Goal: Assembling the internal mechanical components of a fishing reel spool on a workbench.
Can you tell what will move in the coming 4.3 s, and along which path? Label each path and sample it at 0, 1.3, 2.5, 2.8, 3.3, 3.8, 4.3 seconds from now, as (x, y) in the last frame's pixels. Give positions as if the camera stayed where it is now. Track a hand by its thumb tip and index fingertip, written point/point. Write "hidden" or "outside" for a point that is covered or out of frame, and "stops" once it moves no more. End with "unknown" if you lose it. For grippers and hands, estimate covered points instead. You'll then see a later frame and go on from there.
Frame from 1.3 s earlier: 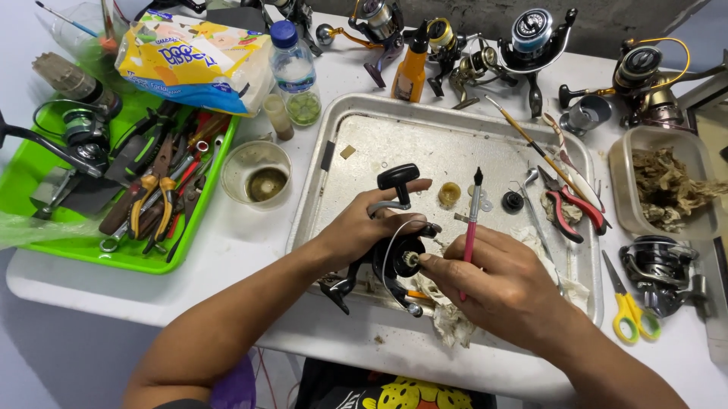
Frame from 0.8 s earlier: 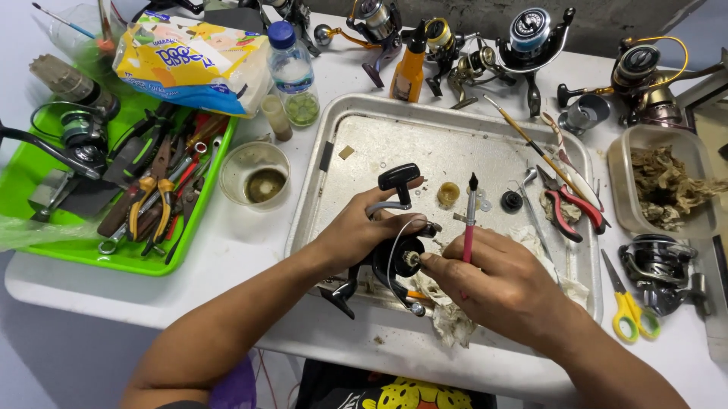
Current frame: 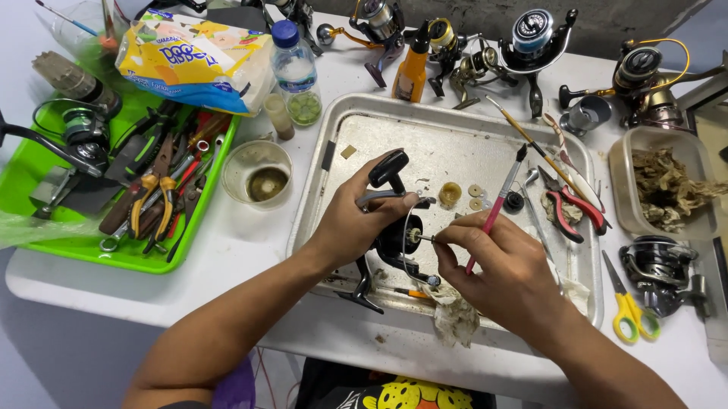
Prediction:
black spinning fishing reel: (394, 234) (395, 236) (386, 228) (383, 221) (381, 220) (383, 219) (389, 229)
pink-handled paintbrush: (496, 210) (500, 213) (507, 253) (508, 190) (486, 176) (492, 174) (494, 224)
left hand: (412, 197)/(403, 157) (410, 208)/(382, 137) (398, 189)/(411, 150) (393, 183)/(408, 146) (391, 183)/(407, 146) (391, 183)/(407, 145) (399, 191)/(414, 155)
right hand: (434, 242)/(441, 235) (437, 238)/(443, 228) (533, 261)/(485, 231) (516, 180)/(508, 183) (477, 168)/(476, 177) (482, 164)/(477, 178) (523, 214)/(498, 219)

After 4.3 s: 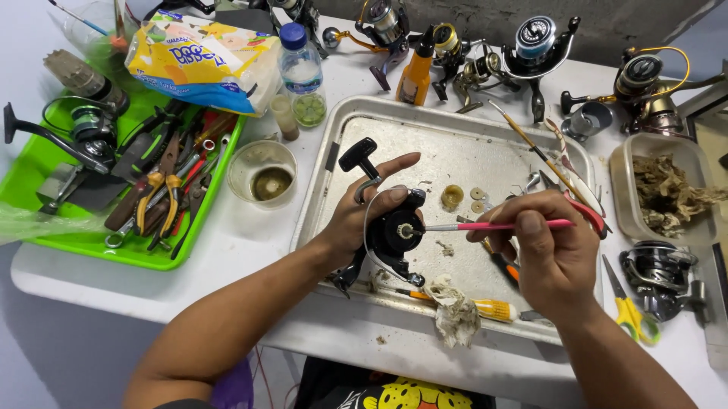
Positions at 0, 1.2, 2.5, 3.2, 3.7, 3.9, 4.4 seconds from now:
black spinning fishing reel: (391, 229) (400, 248) (398, 237) (394, 236) (371, 209) (364, 204) (352, 193)
pink-handled paintbrush: (496, 226) (484, 246) (474, 263) (571, 241) (518, 144) (512, 149) (491, 156)
left hand: (402, 192)/(416, 157) (423, 213)/(430, 172) (415, 204)/(424, 166) (410, 200)/(424, 163) (368, 165)/(391, 133) (360, 162)/(381, 128) (340, 144)/(368, 117)
right hand: (524, 216)/(499, 221) (505, 237)/(479, 244) (489, 275)/(473, 262) (604, 249)/(555, 228) (510, 172)/(498, 153) (479, 180)/(469, 156) (462, 191)/(454, 178)

